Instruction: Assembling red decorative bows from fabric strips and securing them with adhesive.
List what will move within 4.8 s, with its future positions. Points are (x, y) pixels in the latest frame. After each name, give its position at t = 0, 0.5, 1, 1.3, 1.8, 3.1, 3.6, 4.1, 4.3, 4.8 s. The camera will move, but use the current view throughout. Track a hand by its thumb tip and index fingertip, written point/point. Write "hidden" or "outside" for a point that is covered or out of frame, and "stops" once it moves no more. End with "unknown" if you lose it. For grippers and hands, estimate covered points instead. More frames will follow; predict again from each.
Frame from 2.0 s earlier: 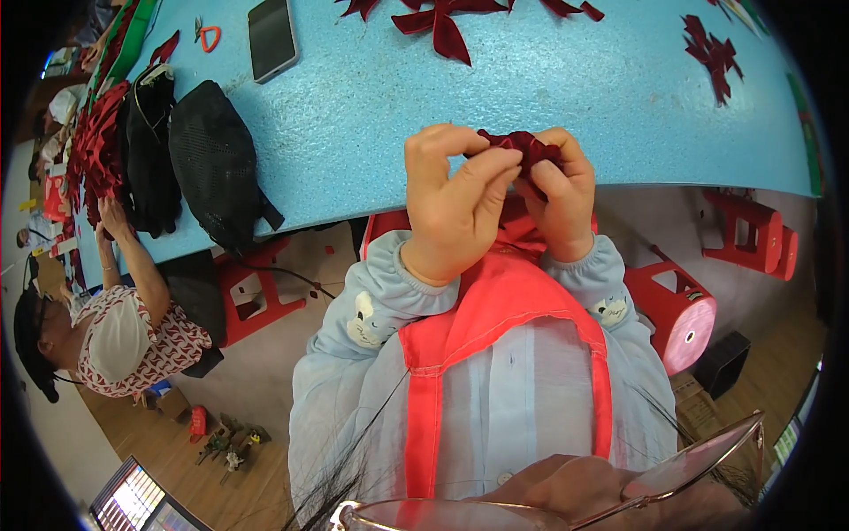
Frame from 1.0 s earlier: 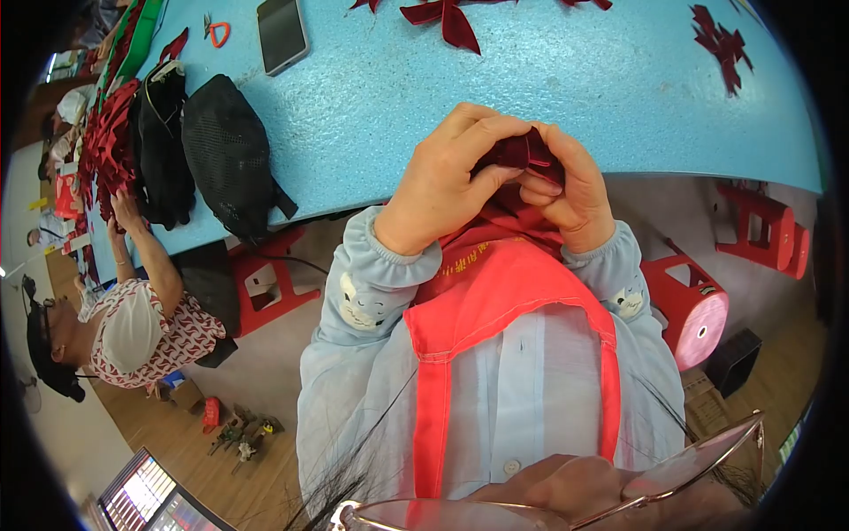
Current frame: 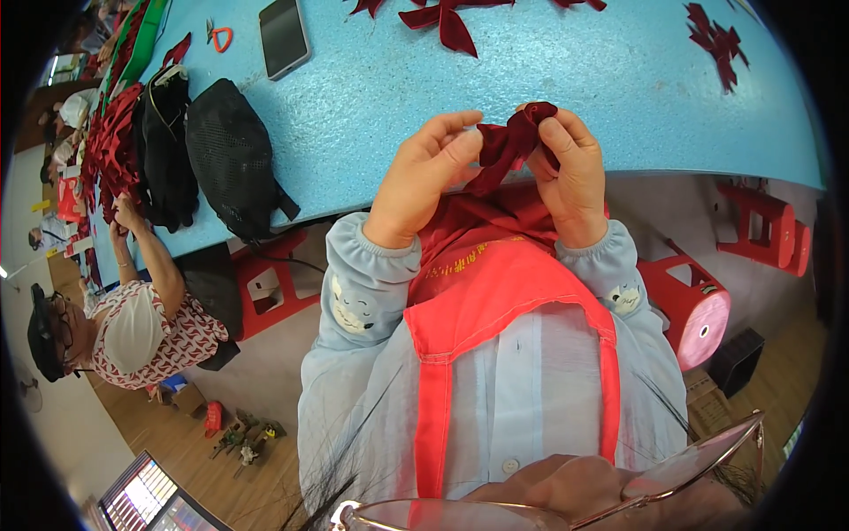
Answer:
dark red velvet bow: (512, 139) (510, 134) (500, 133) (514, 126) (510, 119) (512, 109) (513, 113) (512, 113) (509, 113) (532, 125)
left hand: (480, 141)/(483, 125) (494, 127)/(496, 120) (484, 125)/(478, 116) (492, 119)/(489, 112) (494, 114)/(490, 107) (492, 102)/(483, 97) (476, 92)/(484, 100) (491, 92)/(474, 107) (487, 94)/(472, 106) (557, 142)/(537, 115)
right hand: (545, 124)/(534, 115) (540, 121)/(534, 120) (527, 124)/(522, 117) (544, 117)/(540, 110) (544, 115)/(542, 109) (533, 122)/(540, 96) (544, 115)/(535, 93) (540, 124)/(532, 112) (529, 125)/(530, 115) (563, 111)/(558, 108)

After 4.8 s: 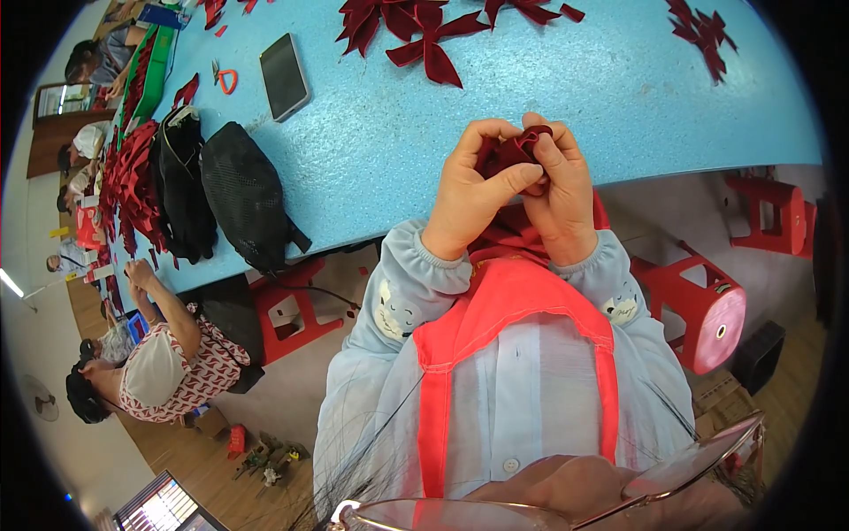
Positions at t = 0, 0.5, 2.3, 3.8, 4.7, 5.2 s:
dark red velvet bow: (515, 151) (506, 149) (522, 156) (551, 190) (527, 186) (525, 194)
left hand: (539, 166)/(518, 142) (523, 164)/(500, 153) (502, 177)/(521, 149) (530, 222)/(544, 217) (506, 224)/(522, 223) (472, 212)/(474, 202)
right hand: (543, 134)/(539, 131) (531, 147)/(519, 144) (549, 149)/(548, 127) (561, 148)/(560, 157) (552, 176)/(525, 144) (536, 172)/(524, 150)

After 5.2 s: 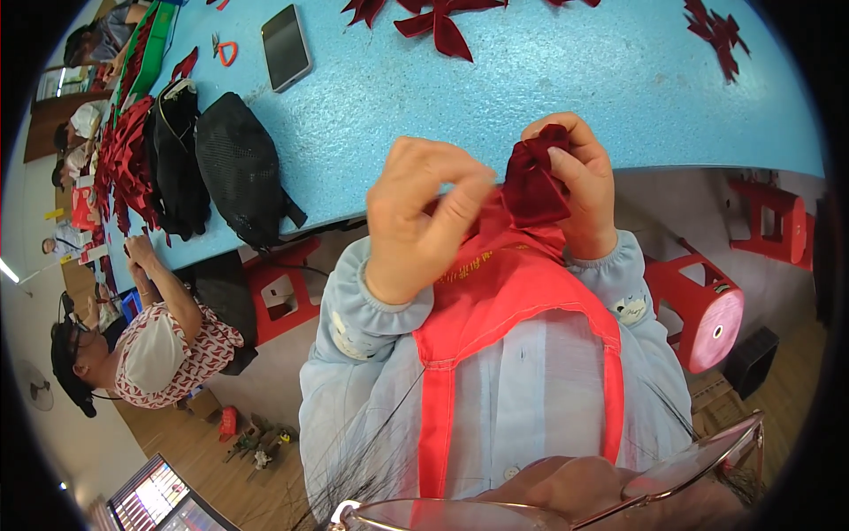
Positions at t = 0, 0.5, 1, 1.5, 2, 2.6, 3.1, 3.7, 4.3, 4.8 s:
dark red velvet bow: (536, 173) (523, 195) (528, 198) (531, 195) (527, 195) (522, 181) (514, 140) (502, 122) (506, 122) (512, 123)
left hand: (481, 188)/(484, 176) (495, 184)/(509, 168) (507, 190)/(510, 175) (499, 190)/(518, 171) (489, 207)/(508, 181) (486, 201)/(503, 161) (504, 186)/(462, 142) (479, 140)/(479, 128) (483, 117)/(487, 112) (495, 123)/(487, 109)
right hand: (548, 150)/(536, 127) (536, 165)/(526, 140) (536, 185)/(526, 158) (536, 178)/(534, 171) (538, 180)/(544, 167) (537, 160)/(546, 131) (544, 125)/(556, 112) (543, 116)/(546, 106) (551, 132)/(540, 92) (547, 117)/(543, 86)

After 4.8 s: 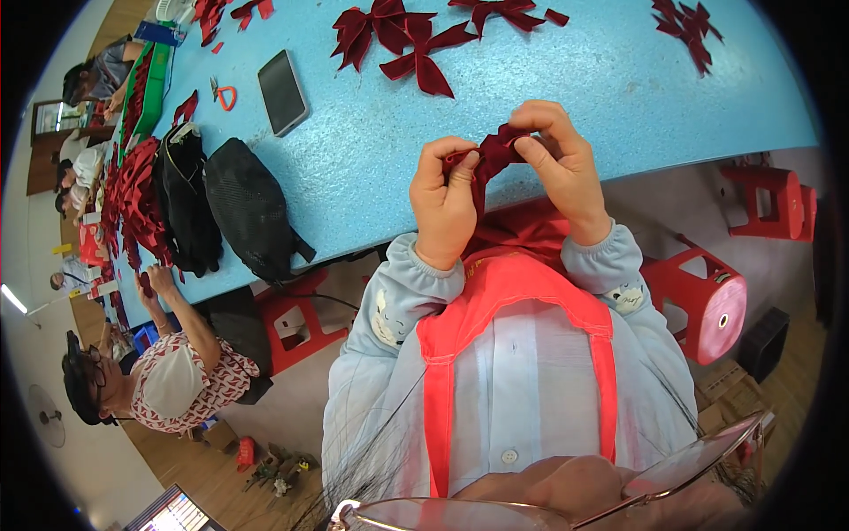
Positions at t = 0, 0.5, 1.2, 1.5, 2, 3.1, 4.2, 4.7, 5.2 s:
dark red velvet bow: (492, 154) (487, 156) (499, 150) (497, 160) (510, 164) (496, 152) (487, 155) (494, 161) (491, 162)
left hand: (477, 156)/(469, 145) (497, 158)/(494, 142) (489, 151)/(493, 146) (487, 153)/(491, 149) (498, 155)/(496, 149) (464, 152)/(473, 141) (468, 158)/(473, 139) (472, 151)/(486, 144) (465, 154)/(479, 145)
right hand: (523, 145)/(517, 117) (515, 152)/(513, 129) (520, 152)/(519, 142) (519, 157)/(511, 147) (523, 150)/(514, 138) (534, 142)/(530, 139) (515, 137)/(518, 137) stops

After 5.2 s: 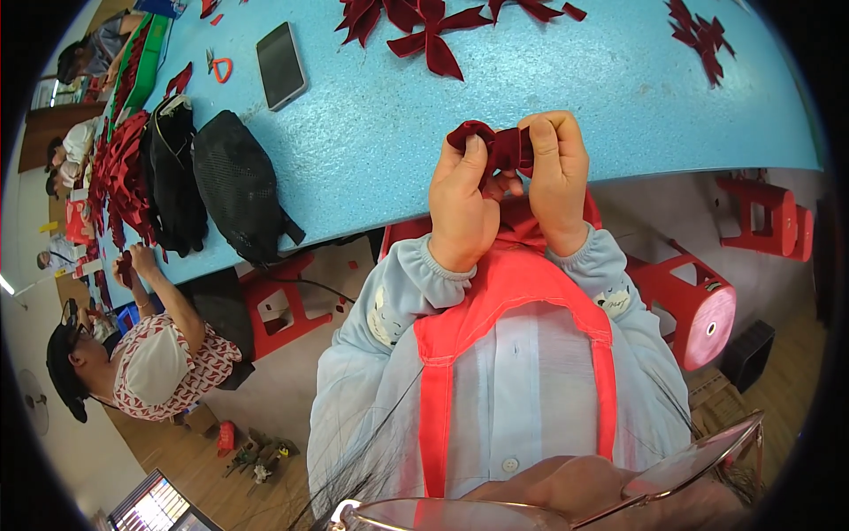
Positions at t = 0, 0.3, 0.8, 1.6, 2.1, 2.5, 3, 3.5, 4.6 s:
dark red velvet bow: (500, 149) (505, 152) (504, 154) (507, 134) (614, 109) (584, 126) (540, 119) (552, 130) (551, 128)
left hand: (473, 138)/(489, 130) (486, 140)/(495, 134) (483, 142)/(487, 134) (485, 128)/(482, 119) (613, 114)/(596, 85) (563, 120)/(557, 94) (517, 123)/(526, 104) (533, 130)/(547, 117) (534, 134)/(546, 118)
right hand: (543, 123)/(531, 132) (546, 118)/(536, 129) (547, 121)/(538, 132) (520, 145)/(529, 132) (620, 126)/(622, 114) (607, 128)/(604, 115) (560, 114)/(549, 105) (557, 122)/(546, 116) (553, 119)/(543, 113)

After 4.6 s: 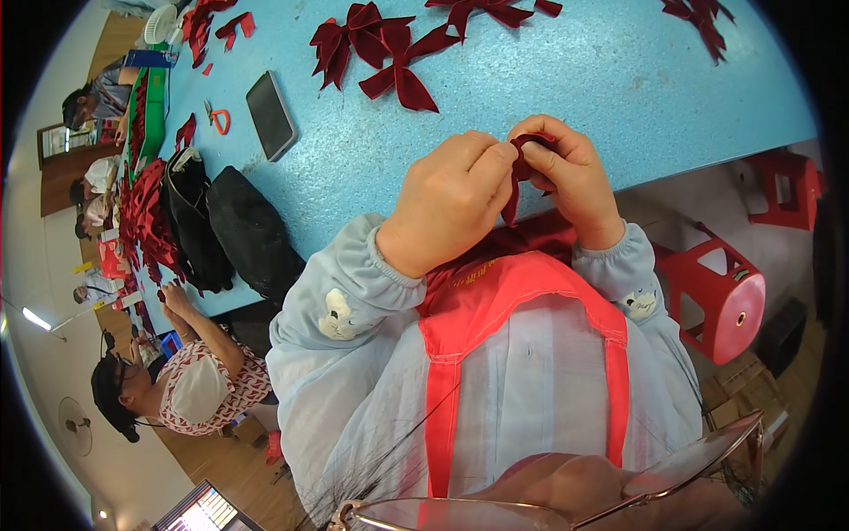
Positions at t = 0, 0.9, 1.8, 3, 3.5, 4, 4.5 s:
dark red velvet bow: (525, 159) (511, 150) (516, 143) (512, 146) (509, 151) (506, 144) (494, 144)
left hand: (506, 171)/(514, 154) (493, 144)/(495, 135) (503, 144)/(497, 121) (512, 162)/(500, 124) (510, 154)/(507, 135) (509, 151)/(506, 130) (488, 160)/(491, 145)
right hand: (528, 146)/(518, 141) (541, 131)/(522, 129) (539, 127)/(532, 128) (541, 138)/(536, 147) (535, 141)/(528, 144) (526, 145)/(525, 152) (510, 160)/(515, 160)

